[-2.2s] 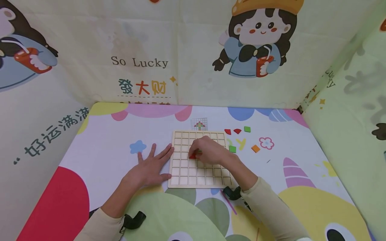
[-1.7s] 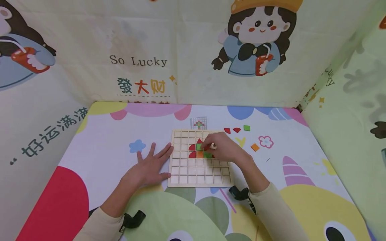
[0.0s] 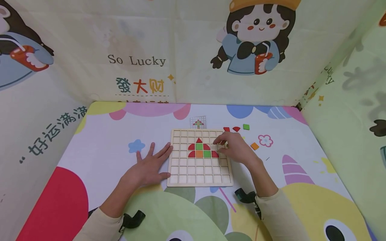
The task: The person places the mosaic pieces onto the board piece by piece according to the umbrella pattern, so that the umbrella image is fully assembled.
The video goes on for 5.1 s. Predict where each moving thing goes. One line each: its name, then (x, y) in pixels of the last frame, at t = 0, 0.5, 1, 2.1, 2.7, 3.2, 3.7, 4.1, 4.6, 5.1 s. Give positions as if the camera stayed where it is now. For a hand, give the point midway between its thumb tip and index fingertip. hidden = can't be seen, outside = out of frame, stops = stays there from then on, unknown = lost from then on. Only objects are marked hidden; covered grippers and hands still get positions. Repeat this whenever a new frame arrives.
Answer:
red quarter-circle tile: (192, 155) (192, 155) (192, 154) (192, 155) (192, 155) (189, 153) (184, 154) stops
right hand: (216, 148) (195, 154) (190, 157) (189, 158) (190, 158) (186, 157) (182, 157) (181, 158) (187, 155) (203, 146)

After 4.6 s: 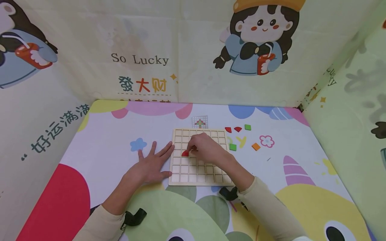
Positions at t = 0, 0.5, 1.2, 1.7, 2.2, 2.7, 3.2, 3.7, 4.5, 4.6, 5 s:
green square tile: (233, 147) (233, 147) (233, 147) (233, 147) (233, 146) (232, 145) (223, 145) (210, 148) (194, 152) stops
right hand: (189, 154) (205, 146) (229, 141) (234, 147) (234, 147) (233, 146) (223, 147) (210, 150) (193, 153) stops

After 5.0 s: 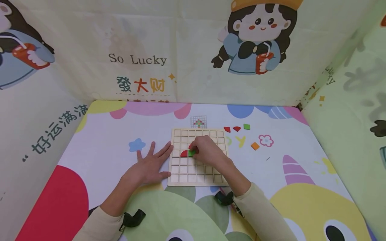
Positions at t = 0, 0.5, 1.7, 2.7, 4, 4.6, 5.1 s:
green square tile: (247, 127) (247, 127) (247, 127) (247, 127) (241, 130) (225, 138) (213, 147)
right hand: (190, 155) (190, 157) (223, 135) (247, 127) (243, 131) (226, 139) (213, 148)

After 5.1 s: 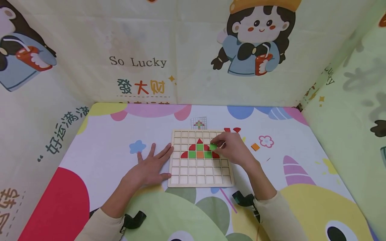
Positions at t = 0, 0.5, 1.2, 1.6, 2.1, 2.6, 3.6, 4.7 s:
green square tile: (213, 147) (204, 157) (200, 163) stops
right hand: (212, 149) (204, 160) (199, 165) (199, 165) (199, 165) (198, 165) (214, 151) (255, 148)

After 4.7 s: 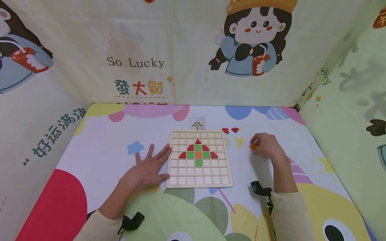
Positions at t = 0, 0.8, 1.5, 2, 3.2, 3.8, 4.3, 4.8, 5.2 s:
orange square tile: (253, 147) (248, 145) (228, 150) (214, 158) (200, 172) stops
right hand: (253, 148) (248, 147) (228, 152) (212, 160) (198, 174) (197, 172) stops

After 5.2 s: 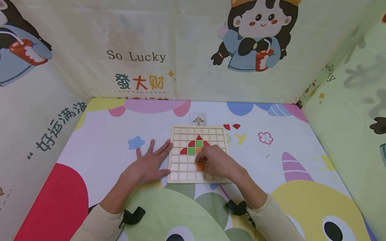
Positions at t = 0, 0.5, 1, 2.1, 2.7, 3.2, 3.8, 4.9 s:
red quarter-circle tile: (236, 127) (236, 127) (236, 127) (236, 127) (237, 129) (235, 135) (225, 146) (205, 167)
right hand: (199, 167) (220, 144) (238, 128) (237, 127) (237, 130) (235, 136) (224, 148) (204, 171)

